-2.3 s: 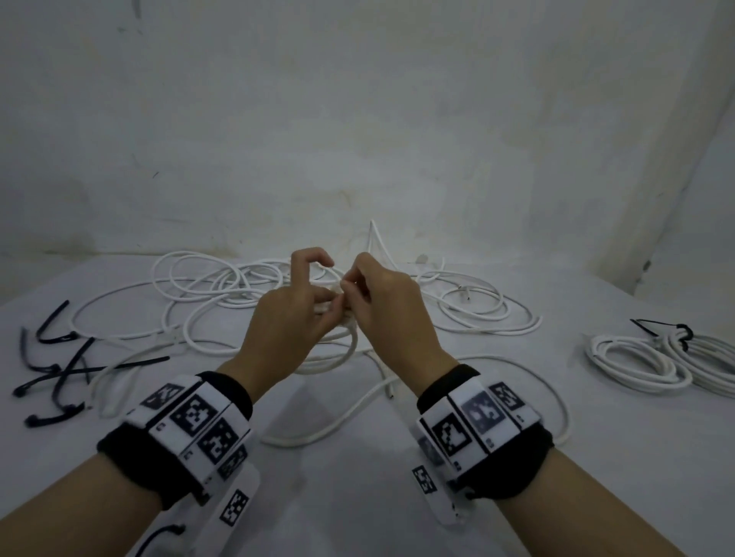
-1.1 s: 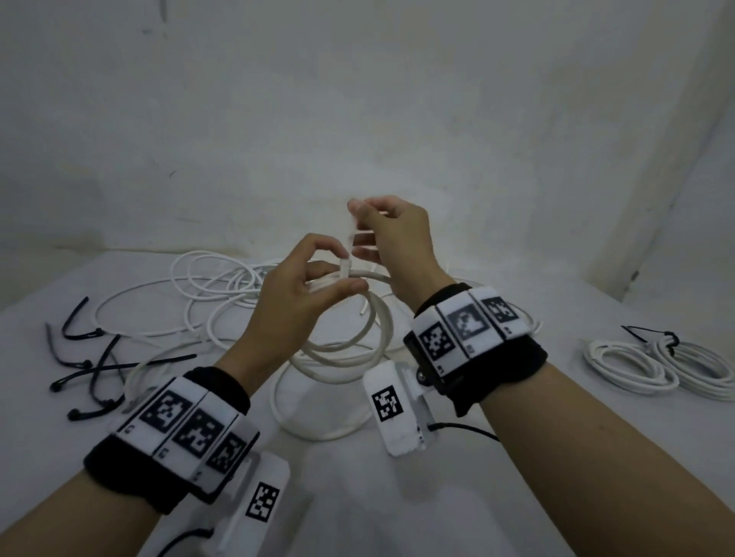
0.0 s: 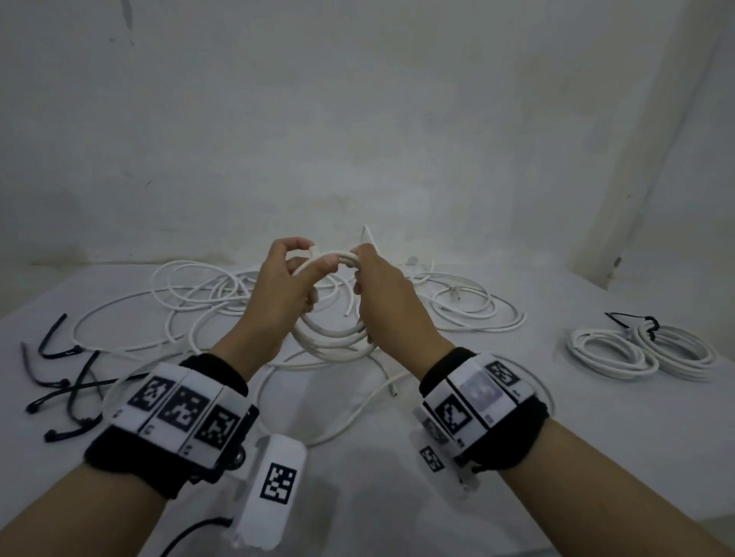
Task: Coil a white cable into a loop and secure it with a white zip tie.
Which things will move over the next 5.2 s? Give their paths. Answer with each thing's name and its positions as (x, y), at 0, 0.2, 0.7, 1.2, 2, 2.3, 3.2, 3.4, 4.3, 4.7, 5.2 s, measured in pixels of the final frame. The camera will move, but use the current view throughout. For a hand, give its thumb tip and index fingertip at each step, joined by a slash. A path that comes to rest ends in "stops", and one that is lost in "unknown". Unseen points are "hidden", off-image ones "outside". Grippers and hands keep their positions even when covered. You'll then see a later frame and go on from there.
white cable: (333, 306) (363, 310) (414, 311) (397, 291) (386, 276) (375, 282) (387, 304) (395, 308) (584, 302) (615, 342) (614, 341)
white zip tie: (312, 251) (340, 259) (414, 264) (392, 239) (362, 234) (349, 245) (376, 255) (381, 262) (570, 280) hidden hidden
left hand: (334, 252)/(313, 240) (356, 261)/(340, 254) (392, 274)/(399, 277) (356, 239)/(381, 261) (347, 244)/(363, 257) (341, 229)/(357, 270) (383, 239)/(360, 288) (376, 248)/(374, 289) (572, 296)/(560, 295) (600, 364)/(596, 325) (603, 378)/(585, 330)
right hand: (362, 277)/(346, 260) (364, 265)/(379, 270) (420, 273)/(417, 268) (421, 263)/(421, 246) (401, 267)/(409, 248) (398, 268)/(391, 259) (379, 265)/(382, 276) (386, 263)/(407, 237) (621, 308)/(609, 287) (643, 348)/(634, 338) (620, 348)/(640, 329)

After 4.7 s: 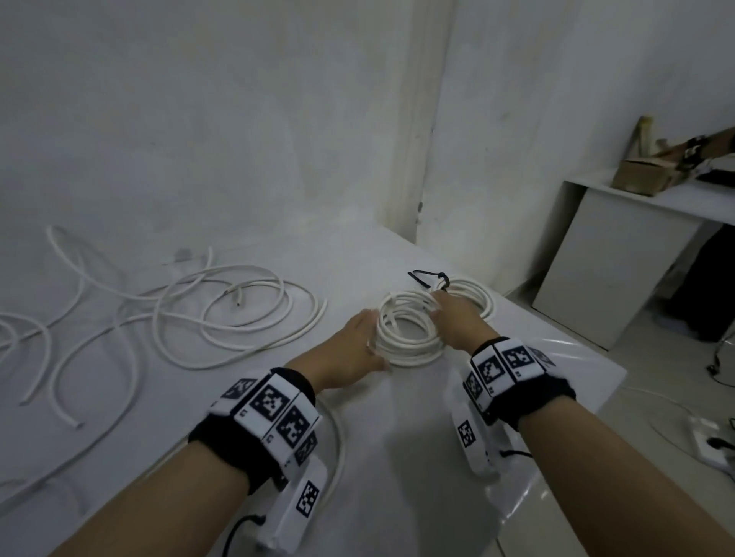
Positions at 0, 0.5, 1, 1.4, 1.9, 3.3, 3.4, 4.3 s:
white cable: (335, 425) (335, 425) (335, 425) (196, 425) hidden hidden hidden hidden
left hand: (391, 361)/(387, 308) (396, 377)/(379, 315) (267, 414)/(265, 371) (134, 484)/(144, 461) outside unknown
right hand: (436, 315)/(429, 303) (414, 324)/(432, 293) (308, 383)/(329, 368) (309, 358)/(312, 353) (98, 288)/(62, 323) unknown

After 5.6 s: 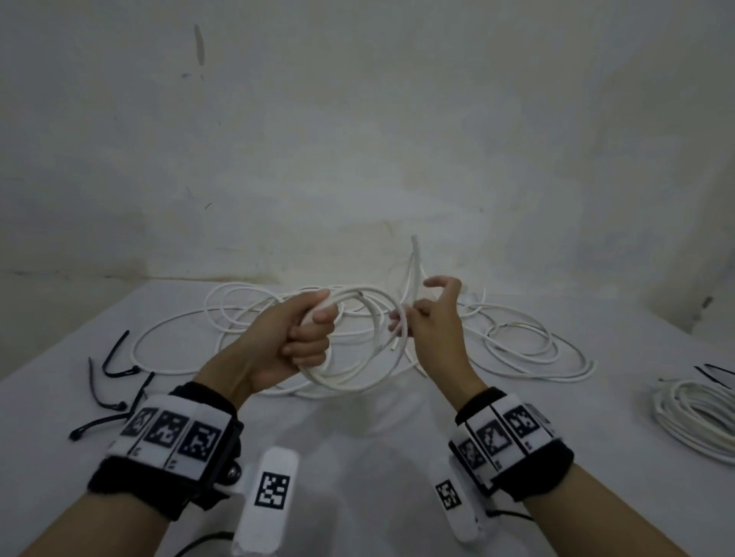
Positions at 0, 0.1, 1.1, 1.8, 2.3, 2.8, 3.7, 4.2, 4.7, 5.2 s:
white cable: (356, 338) (354, 347) (344, 393) (274, 368) (220, 390) (70, 365) (323, 366) (355, 371) (348, 381) (340, 366)
white zip tie: hidden hidden hidden hidden hidden (180, 436) (335, 340) (366, 348) (359, 350) (351, 334)
left hand: (329, 289)/(316, 317) (339, 300)/(327, 329) (345, 329)/(341, 356) (262, 290)/(266, 341) (218, 316)/(211, 355) (34, 308)/(34, 345) (303, 306)/(309, 321) (353, 325)/(355, 314) (342, 331)/(336, 320) (341, 320)/(343, 322)
right hand: (406, 305)/(417, 285) (395, 296)/(402, 265) (345, 356)/(357, 347) (271, 333)/(281, 274) (225, 351)/(233, 324) (195, 420)/(177, 428) (344, 344)/(353, 335) (380, 349)/(383, 346) (371, 359)/(368, 348) (369, 360)/(354, 351)

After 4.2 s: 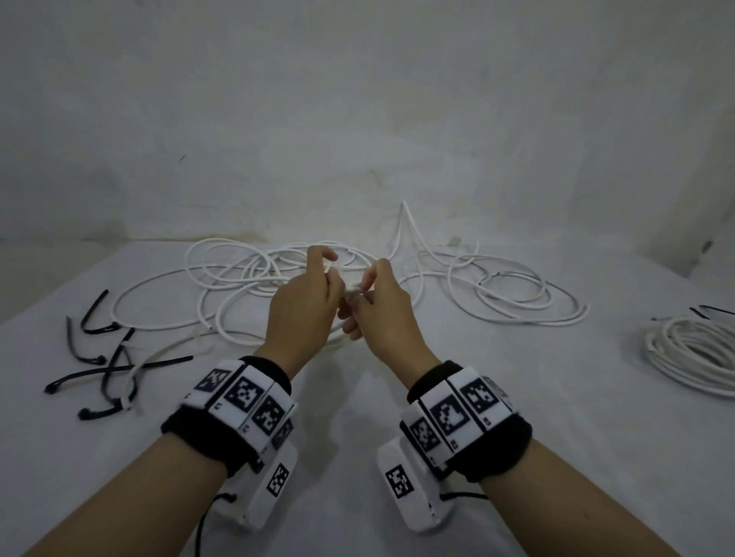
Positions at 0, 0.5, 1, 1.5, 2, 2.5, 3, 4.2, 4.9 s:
white cable: (335, 315) (329, 326) (319, 310) (331, 314) (344, 315) (357, 313) (367, 310) (356, 318) (356, 338)
white zip tie: (347, 292) (340, 294) (330, 277) (344, 271) (353, 266) (365, 270) (375, 272) (367, 272) (369, 262)
left hand: (332, 268)/(335, 258) (321, 276)/(317, 266) (320, 263)/(322, 266) (330, 263)/(332, 266) (342, 258)/(341, 259) (351, 264)/(349, 265) (368, 270)/(368, 269) (364, 275)/(361, 288) (350, 268)/(367, 304)
right hand: (361, 291)/(364, 287) (352, 302)/(347, 290) (350, 303)/(332, 293) (347, 277)/(357, 276) (363, 269)/(368, 292) (375, 268)/(374, 305) (381, 268)/(384, 302) (370, 272)/(368, 298) (370, 208)/(375, 229)

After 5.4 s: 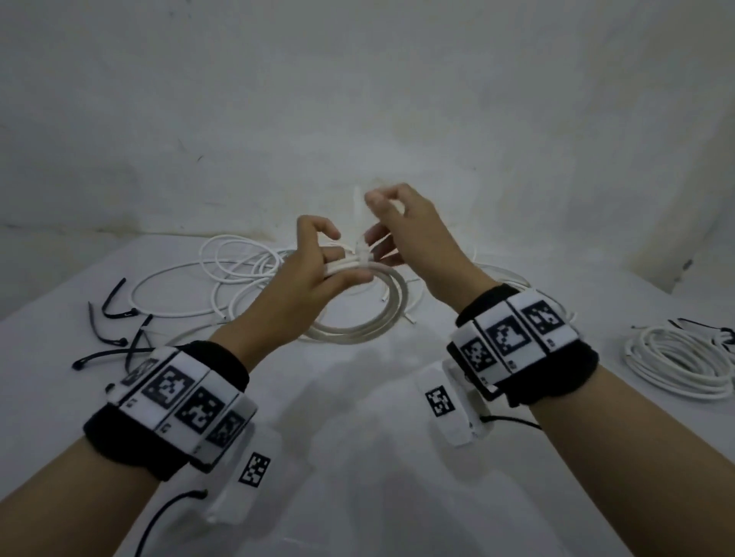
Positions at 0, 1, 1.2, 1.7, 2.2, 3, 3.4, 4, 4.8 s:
white cable: (354, 302) (354, 319) (356, 326) (389, 312) (556, 308) (607, 357) stops
white zip tie: (361, 230) (368, 242) (370, 253) (378, 235) hidden hidden hidden hidden hidden
white cable: (517, 289) (517, 289) (517, 289) (517, 289) (517, 289) (517, 289) (517, 289) (514, 279) (443, 243)
left hand: (380, 271)/(342, 241) (385, 283)/(364, 262) (381, 289)/(367, 272) (391, 254)/(380, 253) (513, 307)/(509, 285) (582, 392)/(554, 340) (525, 332)/(510, 312) (440, 297)/(429, 293) (383, 197)/(398, 211)
right hand: (371, 191)/(364, 207) (358, 244)/(365, 254) (364, 248)/(373, 258) (391, 232)/(381, 251) (571, 273)/(560, 295) (587, 368)/(600, 356) (580, 332)/(586, 331) (496, 295)/(488, 291) (514, 253)/(518, 241)

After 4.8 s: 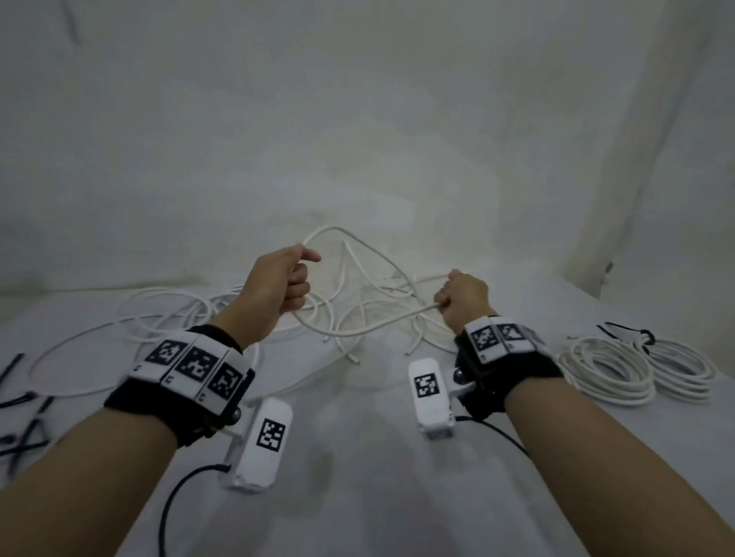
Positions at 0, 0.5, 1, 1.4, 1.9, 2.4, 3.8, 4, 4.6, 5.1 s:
white cable: (367, 287) (297, 346) (284, 336) (247, 285) (109, 154) (193, 257) (191, 327) (191, 341) (196, 372) (142, 228)
left hand: (302, 245)/(318, 259) (275, 278)/(303, 302) (249, 268)/(287, 299) (210, 212)/(191, 241) outside (177, 201)/(205, 271) (175, 227)/(186, 277) (190, 245)/(174, 299) (199, 301)/(173, 333) (88, 203)/(102, 211)
right hand: (444, 284)/(444, 274) (301, 279)/(278, 242) (282, 272)/(251, 233) (297, 243)/(299, 259) (313, 249)/(290, 238) (213, 231)/(201, 236) (201, 262)/(163, 220) (206, 280)/(201, 267) (216, 319)/(176, 274) (307, 285)/(279, 241)

